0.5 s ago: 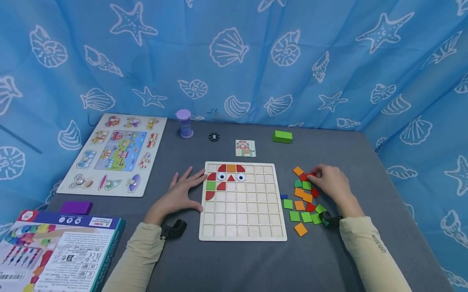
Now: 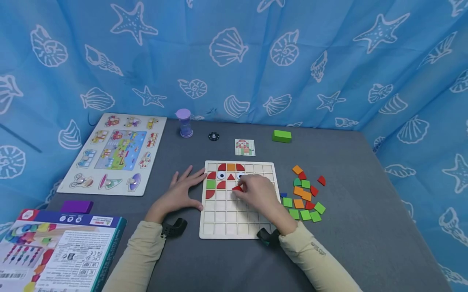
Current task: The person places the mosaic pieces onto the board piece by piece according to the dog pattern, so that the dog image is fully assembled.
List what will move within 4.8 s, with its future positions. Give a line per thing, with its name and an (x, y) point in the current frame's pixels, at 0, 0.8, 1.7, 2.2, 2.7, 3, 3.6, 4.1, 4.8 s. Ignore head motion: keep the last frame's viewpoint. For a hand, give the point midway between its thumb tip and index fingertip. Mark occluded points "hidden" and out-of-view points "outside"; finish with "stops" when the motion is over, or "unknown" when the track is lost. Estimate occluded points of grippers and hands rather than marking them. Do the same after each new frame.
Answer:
red quarter-circle tile: (238, 188) (222, 194) stops
red quarter-circle tile: (322, 180) (322, 180) (322, 179) (322, 179) (308, 173) (259, 178) (242, 182) stops
right hand: (243, 190) (230, 196) (291, 173) (324, 179) (308, 176) (261, 181) (242, 185) (243, 184) (272, 188)

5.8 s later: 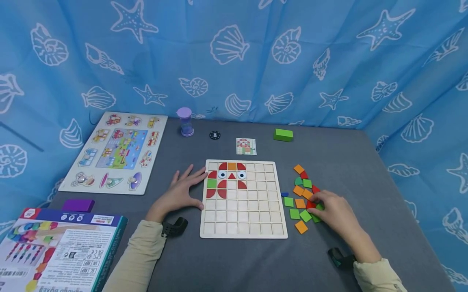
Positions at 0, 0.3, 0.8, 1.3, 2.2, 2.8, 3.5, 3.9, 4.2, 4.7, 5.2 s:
red quarter-circle tile: (311, 205) (311, 205) (272, 194) (243, 191) stops
orange square tile: (298, 169) (298, 169) (298, 169) (298, 169) (298, 169) (298, 169) (240, 190) (232, 194) stops
right hand: (313, 208) (313, 207) (274, 197) (246, 193) (274, 174) (304, 171) (247, 189) (237, 194) (247, 189) (310, 182) (313, 184)

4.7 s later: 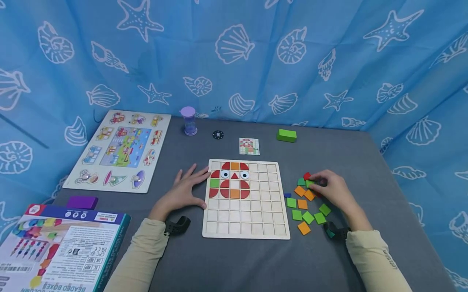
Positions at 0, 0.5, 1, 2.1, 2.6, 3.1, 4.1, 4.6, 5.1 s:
light green square tile: (310, 183) (310, 184) (263, 195) (235, 205) stops
light green square tile: (292, 203) (292, 203) (292, 203) (292, 203) (292, 203) (292, 202) (236, 215) stops
right hand: (314, 184) (316, 185) (270, 196) (256, 201) (298, 204) (295, 205) (240, 217) (243, 217) (260, 214)

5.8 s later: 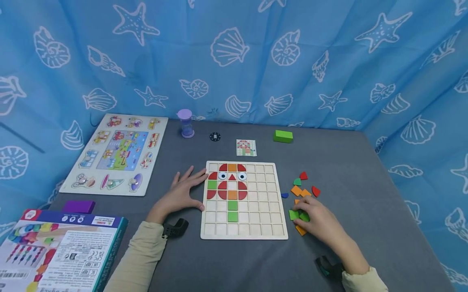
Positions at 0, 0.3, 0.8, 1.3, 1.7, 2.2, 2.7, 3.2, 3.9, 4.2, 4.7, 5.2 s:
light green square tile: (294, 214) (279, 213) (235, 228) stops
orange square tile: (300, 230) (300, 230) (300, 230) (300, 230) (300, 230) (301, 228) (288, 218) (246, 204) stops
orange square tile: (299, 203) (299, 203) (299, 203) (299, 203) (299, 203) (299, 203) (299, 203) (299, 203) (299, 203) (299, 204) (299, 204) (280, 203)
right hand: (296, 217) (280, 216) (238, 229) (238, 231) (291, 225) (306, 232) (292, 221) (251, 206) (254, 204) (289, 201) (302, 205) (283, 205)

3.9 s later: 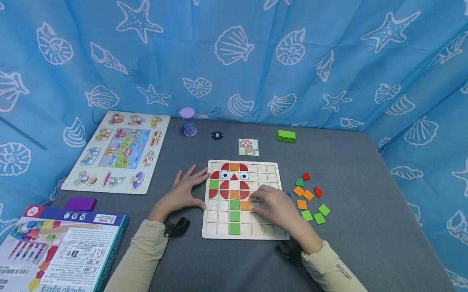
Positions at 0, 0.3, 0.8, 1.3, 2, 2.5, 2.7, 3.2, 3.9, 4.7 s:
orange square tile: (302, 204) (302, 204) (301, 205) (283, 203) (246, 216) stops
orange square tile: (299, 191) (299, 191) (299, 191) (299, 191) (299, 191) (299, 191) (299, 191) (299, 191) (268, 201) (256, 206)
right hand: (256, 204) (291, 202) (304, 206) (285, 206) (248, 218) (254, 214) (277, 201) (303, 193) (273, 202) (264, 204)

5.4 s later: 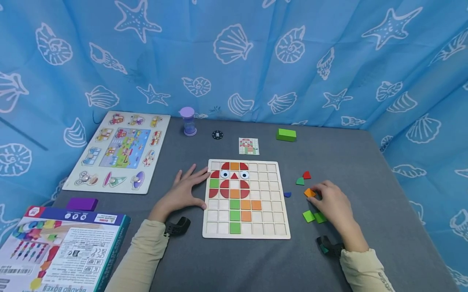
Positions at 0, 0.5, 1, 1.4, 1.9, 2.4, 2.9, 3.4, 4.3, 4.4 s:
orange square tile: (309, 193) (287, 199) (262, 215) (258, 216) stops
dark green quarter-circle tile: (300, 181) (300, 181) (300, 181) (300, 181) (299, 182) (299, 183) (288, 191) (268, 204) stops
right hand: (314, 196) (292, 201) (266, 217) (262, 218) (292, 190) (303, 184) (290, 193) (271, 206) (293, 197) (307, 195)

